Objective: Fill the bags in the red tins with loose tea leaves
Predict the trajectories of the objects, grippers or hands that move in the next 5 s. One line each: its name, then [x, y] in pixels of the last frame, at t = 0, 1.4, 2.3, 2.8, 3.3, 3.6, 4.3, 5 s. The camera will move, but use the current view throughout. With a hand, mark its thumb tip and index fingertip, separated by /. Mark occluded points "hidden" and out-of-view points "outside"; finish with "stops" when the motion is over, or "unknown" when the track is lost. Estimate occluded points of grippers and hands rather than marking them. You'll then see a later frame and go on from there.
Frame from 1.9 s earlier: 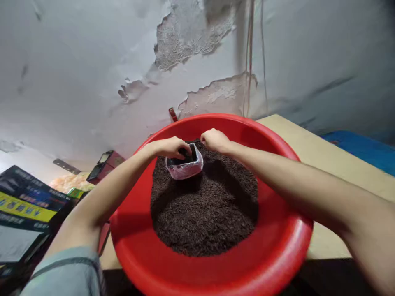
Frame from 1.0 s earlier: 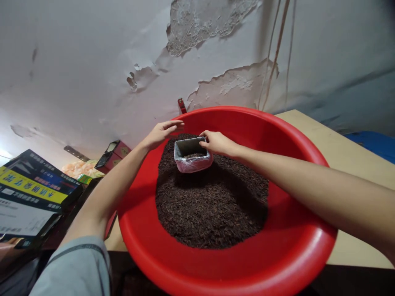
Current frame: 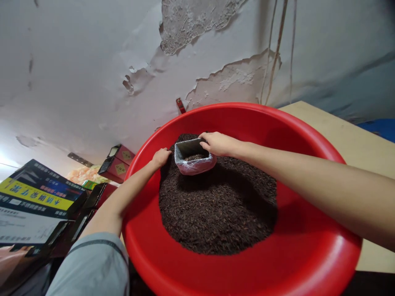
left hand: [168, 155]/[171, 156] [177, 153]/[176, 147] [166, 159]/[173, 152] [189, 145]/[198, 141] [171, 142]/[166, 142] [182, 187]/[175, 182] [170, 156]/[172, 151] [180, 135]/[183, 131]

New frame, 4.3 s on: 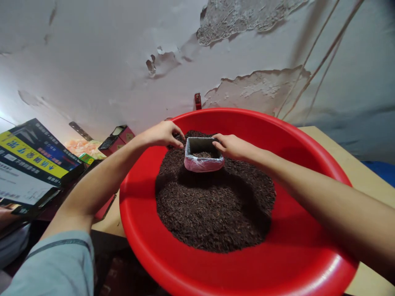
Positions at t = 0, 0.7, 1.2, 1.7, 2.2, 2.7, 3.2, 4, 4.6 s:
left hand: [182, 147]/[184, 143] [195, 129]/[199, 125] [180, 186]/[178, 175] [172, 160]/[183, 157] [196, 135]/[207, 134] [185, 164]/[184, 154] [170, 204]/[182, 194] [203, 145]/[217, 137] [203, 139]/[221, 124]

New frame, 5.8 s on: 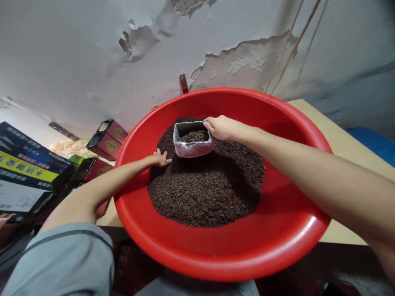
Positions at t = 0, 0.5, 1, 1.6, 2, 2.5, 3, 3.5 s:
left hand: [172, 158]/[165, 149] [166, 178]/[163, 173] [176, 159]/[181, 153] [189, 126]/[196, 123] [193, 137]/[201, 137] [184, 134]/[187, 138] [192, 195]/[195, 173] [178, 195]/[187, 187]

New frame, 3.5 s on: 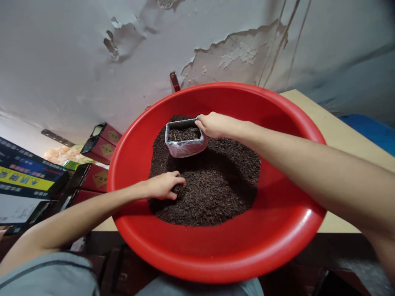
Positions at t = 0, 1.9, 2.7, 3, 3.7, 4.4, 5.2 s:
red tin lined with a plastic bag: [186, 138] [176, 140] stops
left hand: [174, 197]/[184, 188] [177, 135]/[179, 127] [171, 179]/[166, 169] unknown
right hand: [194, 123]/[199, 125] [219, 154]/[213, 157] [185, 129]/[180, 132] [215, 121]/[207, 120] [212, 126]/[208, 123] [226, 154]/[216, 146] [194, 125]/[189, 125]

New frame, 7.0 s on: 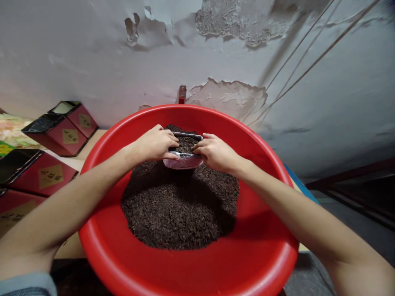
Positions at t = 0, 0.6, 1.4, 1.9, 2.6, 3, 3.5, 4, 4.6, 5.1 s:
left hand: [178, 158]/[179, 150] [181, 159]/[183, 148] [156, 168]/[149, 165] [150, 185]/[152, 174] [183, 148]/[193, 142] [151, 163]/[151, 150] [160, 144]/[162, 141] [179, 136]/[187, 134] [183, 149]/[186, 147] [153, 168]/[155, 161]
right hand: [201, 154]/[189, 156] [218, 147]/[208, 143] [209, 138]/[203, 134] [200, 140]/[193, 141] [205, 135]/[200, 135] unknown

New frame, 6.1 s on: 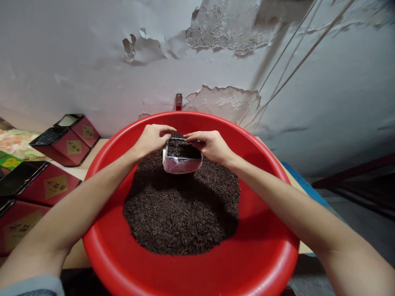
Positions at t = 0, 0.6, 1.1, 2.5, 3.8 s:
left hand: [172, 137]/[178, 134] [174, 142]/[176, 138] [178, 147]/[177, 142] unknown
right hand: [194, 145]/[183, 143] [201, 149]/[186, 153] [200, 153]/[186, 155] [191, 147]/[182, 148] [202, 152]/[190, 157]

